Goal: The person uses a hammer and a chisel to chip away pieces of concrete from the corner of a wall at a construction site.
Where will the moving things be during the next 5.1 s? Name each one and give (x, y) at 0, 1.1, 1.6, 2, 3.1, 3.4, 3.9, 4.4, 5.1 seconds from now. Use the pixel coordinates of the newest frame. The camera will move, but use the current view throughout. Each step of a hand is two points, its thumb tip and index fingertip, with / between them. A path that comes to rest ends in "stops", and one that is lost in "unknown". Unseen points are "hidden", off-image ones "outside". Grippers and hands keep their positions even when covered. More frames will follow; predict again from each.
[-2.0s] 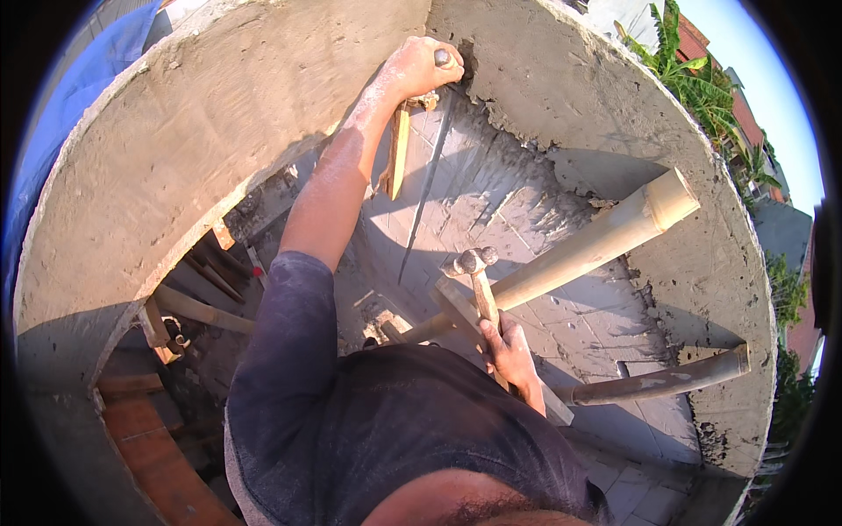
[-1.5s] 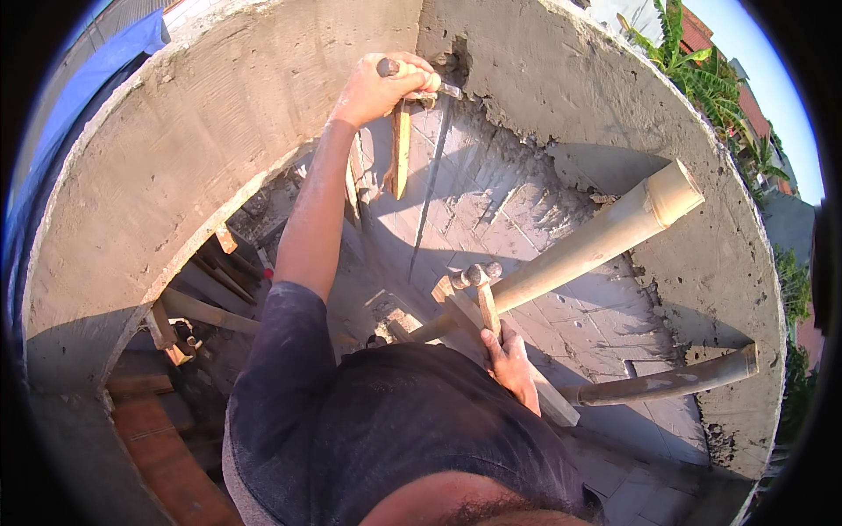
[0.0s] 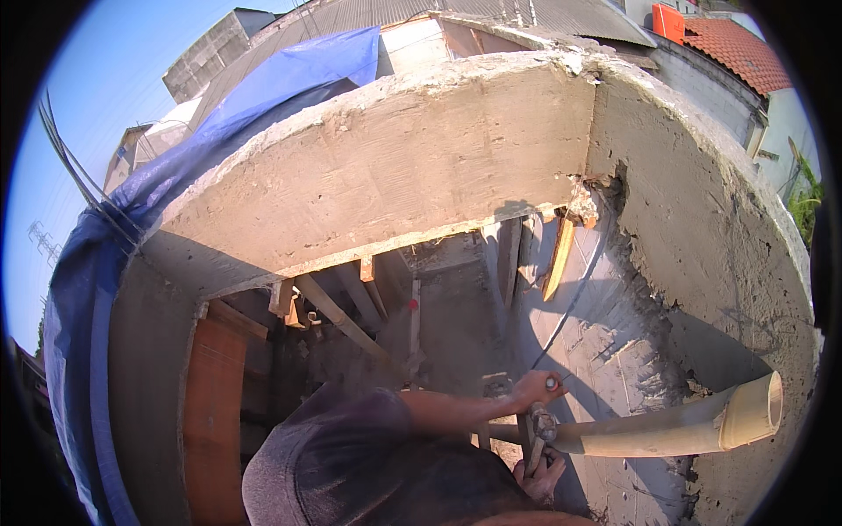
ball-peen hammer with wooden handle: (535, 452) (549, 452) (545, 456) (535, 422) (488, 275) (449, 280) (531, 230) (536, 206) (544, 192)
steel chisel with pale yellow grip: (553, 387) (551, 379) (543, 258) (570, 170) (587, 169) (591, 165) (594, 160) stops
left hand: (565, 392)/(557, 386) (563, 368)/(558, 378) (544, 259)/(548, 249) (578, 175)/(576, 153) (603, 182)/(596, 158) (607, 176)/(602, 155) (612, 173)/(604, 148) (606, 166)/(599, 145) (611, 162)/(605, 142)
right hand: (518, 466)/(537, 453) (530, 466)/(544, 452) (523, 468)/(540, 456) (517, 433)/(534, 421) (527, 321)/(558, 297) (496, 333)/(529, 314) (554, 279)/(587, 270) (535, 274)/(567, 257) (553, 252)/(579, 235)

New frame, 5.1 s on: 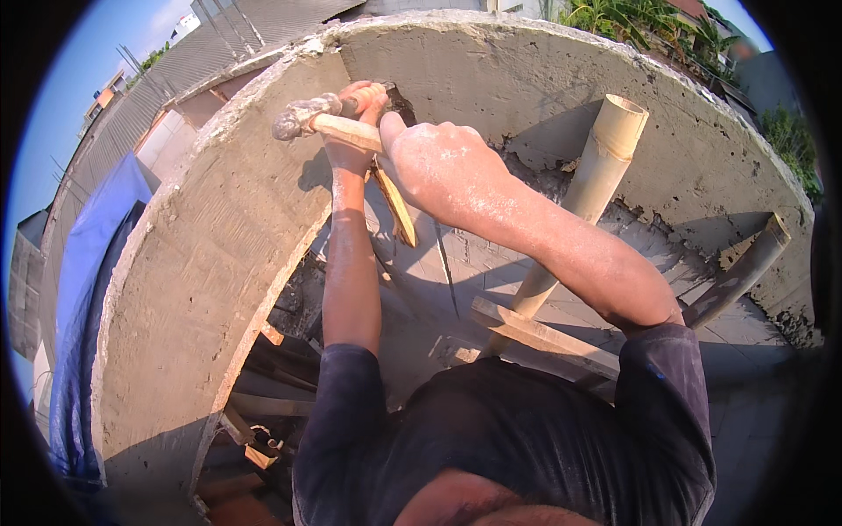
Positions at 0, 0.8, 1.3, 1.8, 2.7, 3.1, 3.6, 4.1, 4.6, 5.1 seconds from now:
ball-peen hammer with wooden handle: (355, 134) (374, 108) (566, 142) (527, 120) (527, 171) outside outside (361, 35) (391, 33) (554, 170)
steel chisel with pale yellow grip: (367, 99) (345, 103) (348, 45) (353, 74) (366, 57) (366, 54) (363, 54) (370, 54) (371, 52) (365, 136)
left hand: (385, 90)/(371, 81) (370, 90)/(366, 83) (360, 36)/(365, 44) (372, 64)/(364, 84) (379, 40)/(376, 52) (384, 43)/(376, 64) (379, 46)/(370, 68) (389, 46)/(379, 66) (390, 55)/(380, 63) (374, 124)/(371, 117)
right hand: (394, 167)/(402, 142) (403, 146)/(429, 130) (541, 174)/(543, 190) (517, 157)/(518, 166) (517, 188)/(522, 203) (373, 13)/(405, 13) (339, 7)/outside (373, 52)/(366, 27) (403, 63)/(428, 58) (548, 193)/(540, 201)

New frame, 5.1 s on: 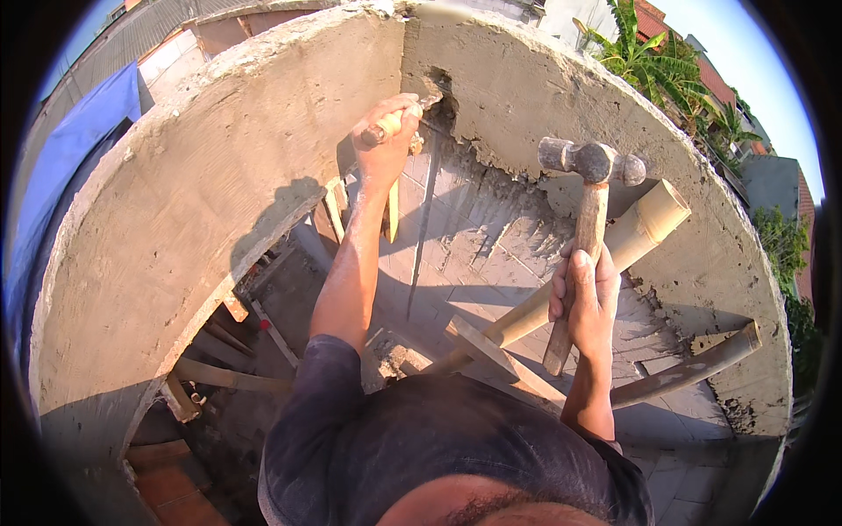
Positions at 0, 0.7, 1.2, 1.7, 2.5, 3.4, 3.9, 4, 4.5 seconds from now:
ball-peen hammer with wooden handle: (591, 226) (480, 263) (458, 206) (507, 247) (473, 222) (514, 303) (509, 301) (511, 300) (501, 296)
steel chisel with pale yellow grip: (397, 120) (419, 130) (437, 118) (439, 138) (447, 118) (397, 112) (398, 111) (401, 115) (409, 135)
left hand: (412, 111)/(412, 103) (437, 125)/(436, 114) (453, 132)/(451, 123) (456, 131)/(457, 122) (457, 117)/(458, 108) (395, 102)/(403, 95) (412, 97)/(414, 94) (415, 103)/(416, 102) (424, 134)/(418, 121)
right hand: (580, 247)/(565, 250) (473, 286)/(485, 269) (446, 228)/(468, 228) (476, 256)/(483, 241) (459, 238)/(478, 229) (503, 319)/(502, 330) (501, 320)/(503, 330) (504, 319)/(503, 331) (494, 313)/(496, 322)

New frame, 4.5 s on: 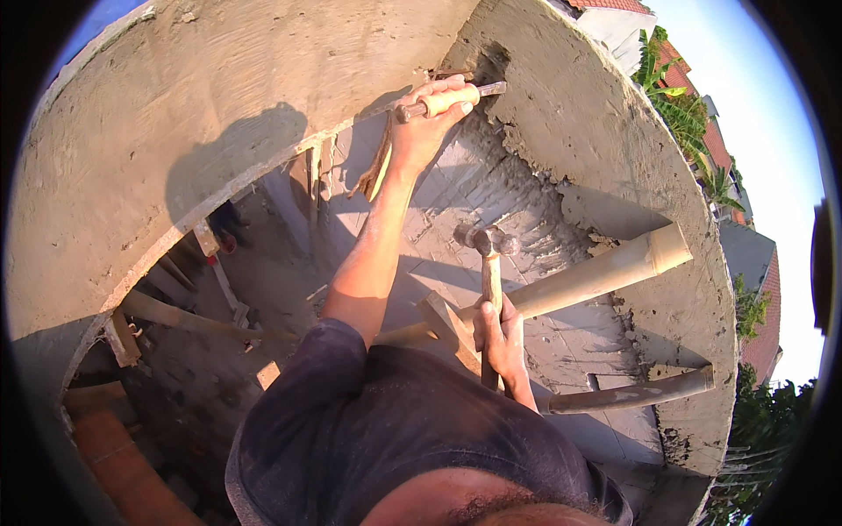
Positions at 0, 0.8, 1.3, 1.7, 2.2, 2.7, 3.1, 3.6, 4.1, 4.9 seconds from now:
ball-peen hammer with wooden handle: (492, 285) (457, 224) (460, 241) (500, 197) (481, 233) (470, 246) (502, 200) (455, 288) (534, 273) (535, 306)
steel chisel with pale yellow grip: (451, 100) (460, 101) (469, 104) (480, 106) (485, 109) (481, 108) (489, 114) (484, 113) (494, 116) (459, 69)
left hand: (467, 105)/(465, 90) (485, 90)/(482, 79) (497, 96)/(494, 89) (503, 97)/(499, 89) (506, 100)/(503, 92) (504, 99)/(499, 90) (512, 103)/(503, 94) (506, 101)/(498, 92) (502, 122)/(497, 97) (469, 59)/(470, 55)
right hand: (484, 301)/(480, 310) (493, 258)/(524, 220) (518, 251)/(530, 235) (540, 228)/(554, 215) (502, 265)/(536, 251) (509, 261)/(530, 248) (515, 238)/(544, 232) (495, 277)/(517, 271) (515, 288)/(513, 291) (520, 317)/(514, 326)

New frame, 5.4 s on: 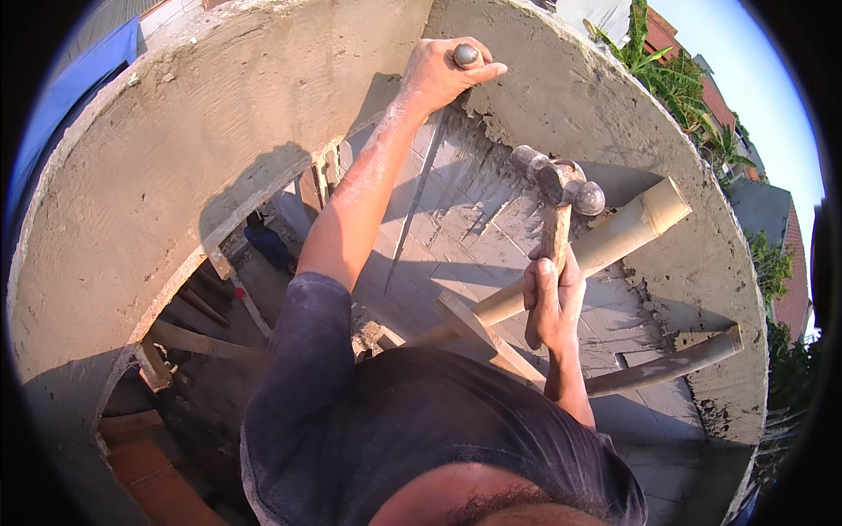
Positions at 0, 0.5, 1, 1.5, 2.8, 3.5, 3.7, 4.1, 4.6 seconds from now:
ball-peen hammer with wooden handle: (555, 237) (530, 112) (518, 153) (495, 130) (525, 289) (504, 289) (495, 297) (480, 299) (476, 310)
steel chisel with pale yellow grip: (467, 60) (459, 61) (460, 71) hidden (423, 60) (411, 85) (393, 100) (398, 96) (413, 96)
left hand: (500, 67)/(485, 65) (488, 74)/(478, 70) (485, 81)/(469, 66) (490, 87)/(486, 77) (423, 73)/(421, 74) (411, 72)/(421, 68) (380, 85)/(387, 85) (416, 90)/(417, 91) (426, 86)/(430, 80)
right hand: (539, 256)/(534, 267) (523, 140)/(534, 147) (493, 187)/(510, 170) (492, 166)/(510, 166) (516, 304)/(511, 312) (497, 309)/(497, 321) (488, 315)/(484, 316) (476, 318)/(477, 320) (471, 327)/(475, 323)

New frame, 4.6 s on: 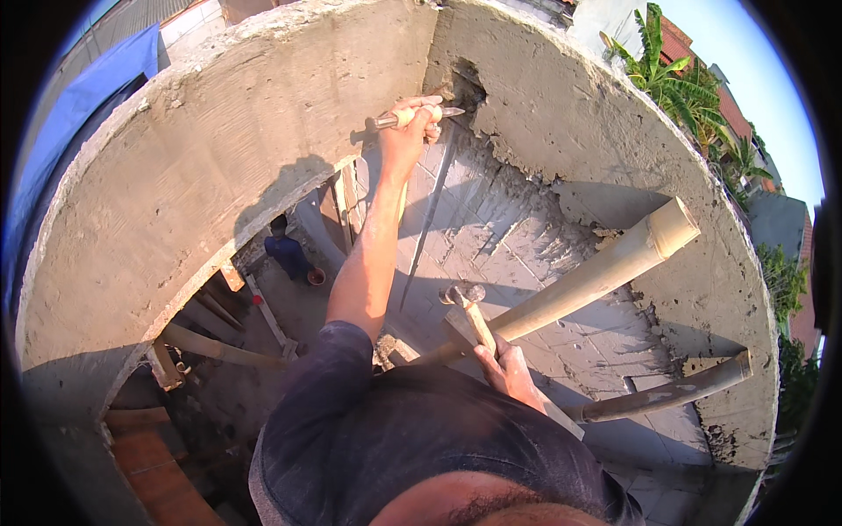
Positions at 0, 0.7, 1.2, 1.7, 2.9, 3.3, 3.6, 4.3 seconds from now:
ball-peen hammer with wooden handle: (480, 330) (471, 331) (470, 327) (499, 324) hidden hidden outside (541, 22)
steel chisel with pale yellow grip: (418, 116) (424, 94) (449, 120) (418, 62) (477, 23) (476, 22) (487, 17) (485, 23)
left hand: (430, 106)/(435, 99) (445, 85)/(450, 83) (468, 109)/(467, 98) (448, 54)/(441, 53) (495, 31)/(472, 35) (500, 31)/(477, 33) (505, 28)/(480, 31) (508, 30)/(485, 29)
right hand: (474, 347)/(480, 343) (469, 351)/(476, 342) (470, 347)/(475, 344) (492, 347)/(495, 351) (690, 29)/(661, 30) outside/(657, 3) (577, 38)/(607, 45) (564, 60)/(597, 67)

